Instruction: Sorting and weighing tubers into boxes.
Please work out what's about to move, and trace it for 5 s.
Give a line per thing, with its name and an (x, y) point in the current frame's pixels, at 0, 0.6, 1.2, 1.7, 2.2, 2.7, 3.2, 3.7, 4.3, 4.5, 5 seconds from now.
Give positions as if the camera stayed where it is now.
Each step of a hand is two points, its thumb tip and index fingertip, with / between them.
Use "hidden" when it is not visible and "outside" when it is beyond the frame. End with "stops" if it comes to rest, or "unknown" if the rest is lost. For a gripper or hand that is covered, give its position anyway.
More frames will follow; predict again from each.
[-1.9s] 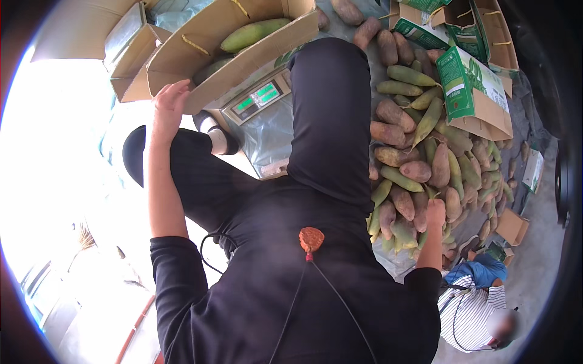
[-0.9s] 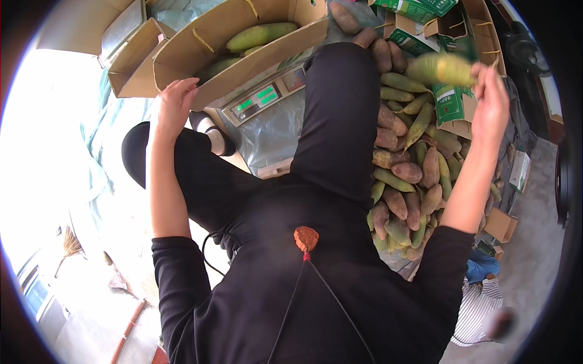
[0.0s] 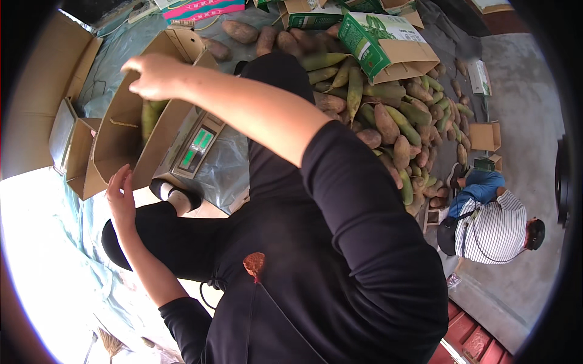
cardboard gift box with yellow handles: (150, 109) (150, 109) (150, 109) (150, 109) (150, 109) (154, 113) (155, 110) (148, 113) (147, 116) (137, 123) (111, 131)
left hand: (127, 175)/(126, 164) (123, 175)/(121, 165) (107, 178)/(90, 172) (101, 171)/(95, 173) (111, 170)/(113, 172) (111, 166)/(114, 170) (115, 162)/(118, 166) (114, 164)/(118, 170) (114, 163)/(118, 170) (113, 170)/(118, 175) (81, 164)/(89, 171)
right hand: (132, 87)/(130, 76) (212, 6)/(211, 9) (227, 13)/(226, 15) (217, 15)/(218, 17) (200, 29)/(202, 27) (193, 37)/(200, 29) (206, 30)/(217, 21) (203, 31)/(207, 27) (202, 36)/(209, 29) (195, 39)/(197, 40) outside

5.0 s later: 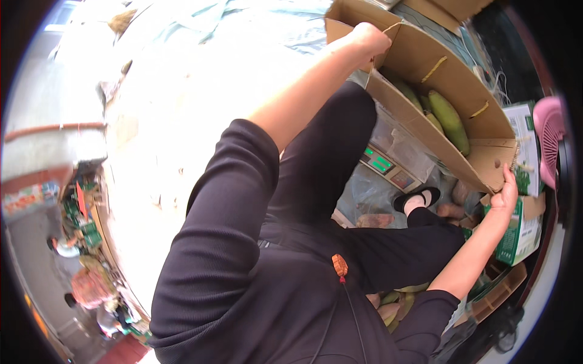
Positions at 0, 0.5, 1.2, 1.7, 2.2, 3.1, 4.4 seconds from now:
cardboard gift box with yellow handles: (430, 105) (238, 88) (206, 196) (173, 203) hidden hidden hidden
green and white cardboard gift box: (445, 301) (445, 301) (445, 301) (445, 301) (445, 301) (443, 303) (430, 299)
left hand: (390, 44)/(382, 52) (212, 68)/(216, 78) (165, 194)/(166, 196) (258, 152)/(250, 143) (261, 173)/(261, 161) (239, 144)/(241, 135) (440, 107)/(447, 102)
right hand: (506, 163)/(502, 159) (381, 57)/(383, 50) (253, 175)/(252, 162) (283, 135)/(280, 117) (478, 279)/(483, 269) (431, 310)/(428, 310) (450, 333)/(452, 326)

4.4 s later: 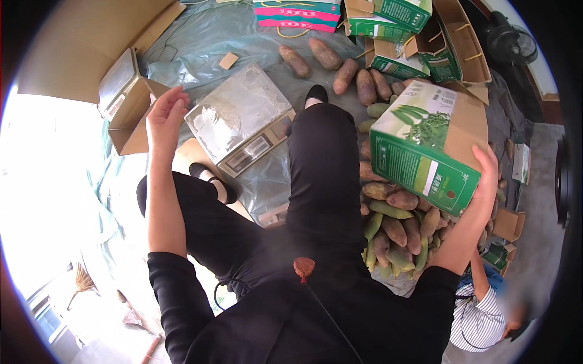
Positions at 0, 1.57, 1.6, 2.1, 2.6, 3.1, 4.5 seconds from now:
green and white cardboard gift box: (428, 146) (242, 99) (242, 101) (241, 94) (241, 97) (236, 94) (246, 95)
long green radish: (413, 151) (413, 151) (413, 151) (413, 151) (411, 145) (409, 135) hidden
left hand: (181, 102)/(182, 88) (204, 142)/(207, 133) (205, 141)/(208, 132) (201, 141)/(203, 134) (200, 147)/(203, 138) (213, 145)/(217, 134) (207, 145)/(216, 135)
right hand: (477, 145)/(471, 135) (361, 180)/(360, 177) (363, 189)/(362, 186) (397, 176)/(406, 175) (392, 162)/(404, 167) (403, 152)/(399, 152) (374, 135)/(375, 128)

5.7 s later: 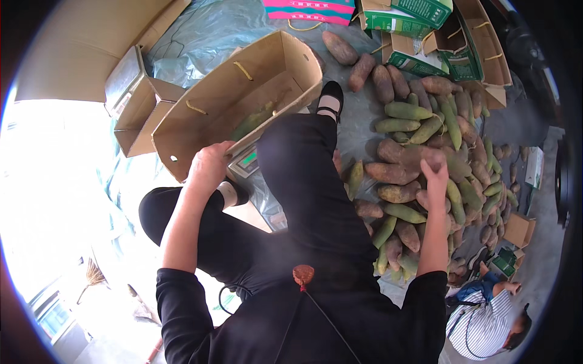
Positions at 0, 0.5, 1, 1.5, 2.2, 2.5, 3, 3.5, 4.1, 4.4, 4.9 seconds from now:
green and white cardboard gift box: (235, 102) (215, 118) (225, 101) (233, 92) (228, 97) (242, 97) (237, 102) (238, 107) (243, 96) stops
reddish-brown tuber: (426, 158) (249, 54) hidden hidden hidden (270, 91) stops
brown tuber: (444, 228) (444, 228) (444, 228) (444, 228) (438, 223) (442, 207) (357, 57) (221, 119) stops
left hand: (225, 157)/(235, 144) (224, 156)/(228, 144) (215, 154)/(226, 143) (216, 150)/(224, 137) (215, 151)/(219, 139) (230, 152)/(232, 142) (229, 156)/(235, 143) (225, 155)/(237, 144) (253, 168)/(258, 159) (387, 328)/(369, 305) (398, 308)/(389, 287)
right hand: (424, 162)/(431, 153) (253, 78)/(257, 54) (227, 83)/(227, 69) (428, 180)/(436, 171) (433, 218)/(441, 215) (437, 205)/(453, 198) (361, 66)/(374, 28) (223, 101)/(233, 79) (398, 181)/(400, 178) (371, 223)/(373, 226) (405, 225)/(413, 222)

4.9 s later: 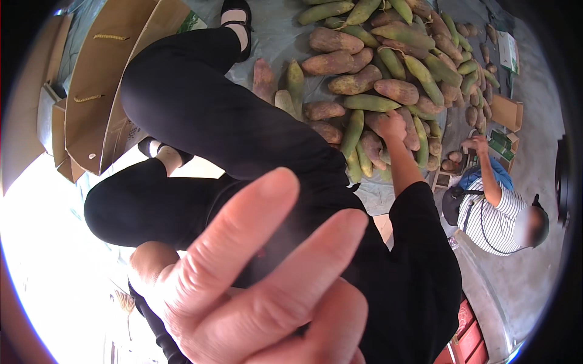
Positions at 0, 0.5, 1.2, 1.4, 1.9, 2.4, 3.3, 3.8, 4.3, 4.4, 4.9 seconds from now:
green and white cardboard gift box: (117, 75) (117, 75) (117, 75) (117, 75) (117, 75) (117, 75) (69, 100) (86, 94) (104, 82) (108, 76) (121, 57)
plump brown tuber: (377, 123) (377, 123) (383, 125) (386, 126) (357, 106) (352, 97) (347, 45) (87, 32) (138, 46) stops
left hand: (364, 273)/(334, 233) (355, 275)/(332, 235) (97, 130)/(90, 113) (103, 124)/(96, 107) (107, 130)/(102, 113) (116, 130)/(110, 109) (127, 130)/(121, 113) (126, 127)/(125, 108) (126, 126)/(126, 110) (125, 127)/(124, 111) (121, 127)/(121, 116)
right hand: (381, 118)/(390, 114) (387, 135)/(400, 134) (384, 131)/(395, 129) (390, 130)/(399, 127) (367, 111)/(371, 105) (360, 103)/(375, 88) (356, 44)/(369, 36) unknown

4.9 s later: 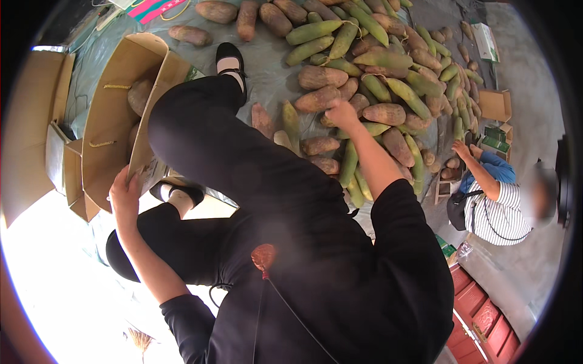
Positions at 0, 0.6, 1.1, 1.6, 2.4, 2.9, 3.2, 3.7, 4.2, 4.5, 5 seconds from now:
plump brown tuber: (141, 96) (141, 96) (141, 96) (141, 96) (141, 96) (141, 96) (148, 103) (149, 117) (131, 145) stops
tapered brown tuber: (320, 146) (310, 145) (314, 140) (307, 63) (70, 126) (103, 74) (109, 54) (107, 59) (132, 95) (148, 95) (148, 95)
left hand: (135, 176)/(133, 166) (136, 176)/(132, 167) (142, 174)/(137, 161) (139, 174)/(134, 161) (125, 172)/(120, 161) (120, 172)/(115, 159) (138, 105)/(139, 97) (140, 126)/(137, 127) (124, 170)/(122, 161) (121, 167)/(118, 159) (120, 164)/(115, 155)
right hand: (326, 111)/(326, 103) (319, 144)/(314, 137) (321, 145)/(316, 131) (308, 79)/(315, 48) (67, 93)/(62, 45) (101, 64)/(105, 22) (110, 52)/(115, 8) (104, 56)/(110, 14) (121, 66)/(136, 45) (123, 59)/(138, 56) (104, 62)/(114, 60)

